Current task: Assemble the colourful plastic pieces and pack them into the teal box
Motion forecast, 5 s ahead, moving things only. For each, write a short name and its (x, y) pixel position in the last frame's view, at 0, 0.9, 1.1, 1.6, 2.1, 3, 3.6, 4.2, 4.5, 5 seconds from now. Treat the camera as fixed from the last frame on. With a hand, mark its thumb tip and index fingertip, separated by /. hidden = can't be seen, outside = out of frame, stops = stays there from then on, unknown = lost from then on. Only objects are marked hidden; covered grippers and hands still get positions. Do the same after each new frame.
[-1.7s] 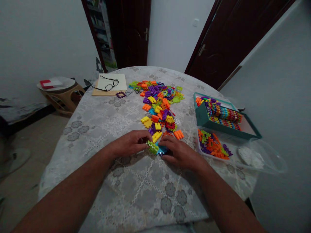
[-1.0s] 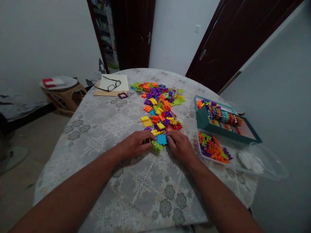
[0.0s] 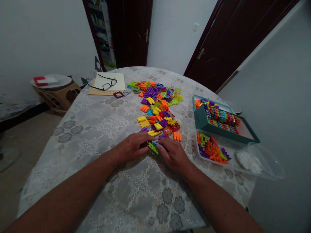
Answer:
lime green toothed square piece: (153, 148) (153, 150) (154, 149) (155, 147) (155, 147) (154, 143) (158, 142) (227, 111) hidden hidden
purple toothed square piece: (163, 137) (163, 137) (164, 139) (164, 136) (161, 144) (160, 141) hidden hidden hidden hidden
left hand: (149, 148)/(157, 141) (149, 150)/(153, 148) (150, 150)/(152, 148) (151, 150)/(155, 143) (152, 150)/(157, 141) (151, 144)/(158, 135) (152, 145)/(160, 133) (150, 144)/(158, 133) (150, 144)/(158, 135) (150, 144)/(158, 137)
right hand: (157, 147)/(154, 147) (160, 146)/(156, 146) (165, 144)/(166, 139) (169, 140)/(165, 143) (161, 150)/(156, 146) (157, 149)/(155, 138) (158, 147)/(155, 140) (230, 114)/(231, 113) (213, 117)/(214, 118) (217, 113)/(212, 116)

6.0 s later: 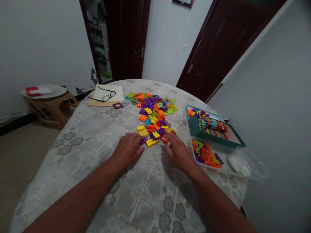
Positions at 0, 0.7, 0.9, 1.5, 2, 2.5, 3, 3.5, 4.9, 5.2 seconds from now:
purple toothed lattice square: hidden hidden hidden (153, 141) (152, 142) (134, 132) (129, 135) stops
long yellow ribbed piece: (152, 142) (152, 142) (152, 142) (152, 142) (151, 145) (149, 148) (154, 144) (153, 146) hidden (215, 114)
left hand: (142, 147)/(144, 139) (149, 155)/(148, 145) (148, 152)/(148, 145) (149, 145)/(149, 138) (150, 143)/(149, 143) (136, 134)/(134, 127) (147, 145)/(150, 137) (145, 144)/(147, 142) (148, 145)/(146, 148) (148, 146)/(146, 148)
right hand: (166, 145)/(162, 137) (157, 148)/(156, 144) (156, 148)/(156, 144) (156, 147)/(158, 143) (154, 149)/(154, 142) (154, 152)/(149, 145) (156, 148)/(153, 146) (154, 144)/(153, 142) unknown

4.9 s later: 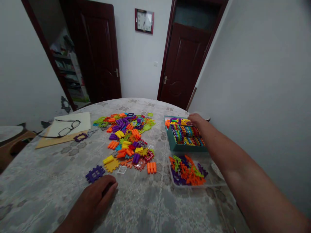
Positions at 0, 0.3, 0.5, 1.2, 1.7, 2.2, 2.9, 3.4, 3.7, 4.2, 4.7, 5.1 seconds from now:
orange ribbed piece: (152, 168) (152, 168) (152, 168) (150, 170) (136, 161) (133, 168) (129, 167) (142, 155) (134, 171) (134, 171) (141, 157) hidden
short yellow ribbed piece: (108, 160) (108, 160) (108, 160) (108, 160) (113, 163) (117, 167) (122, 168) (138, 155) (131, 172) (129, 172) (136, 157) (127, 163)
red toothed square piece: (139, 164) (139, 164) (139, 164) (139, 164) (139, 164) (139, 164) (139, 164) (139, 164) (127, 178) (119, 195) stops
left hand: (116, 185)/(115, 189) (117, 185)/(116, 188) (119, 186)/(116, 189) (118, 177)/(117, 180) (115, 171)/(116, 160) (114, 174)/(117, 167) (119, 178)/(124, 164) (113, 170)/(116, 164) (115, 174)/(118, 167) (116, 176)/(121, 172) (117, 182)/(124, 177) (109, 174)/(114, 172)

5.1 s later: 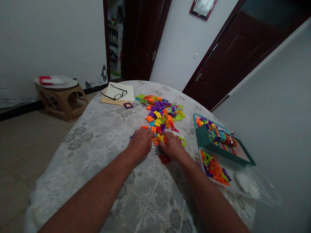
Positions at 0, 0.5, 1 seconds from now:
short yellow ribbed piece: (161, 138) (163, 139) (169, 132)
right hand: (162, 142)/(160, 135) (163, 143)/(163, 135) (167, 134)/(166, 127)

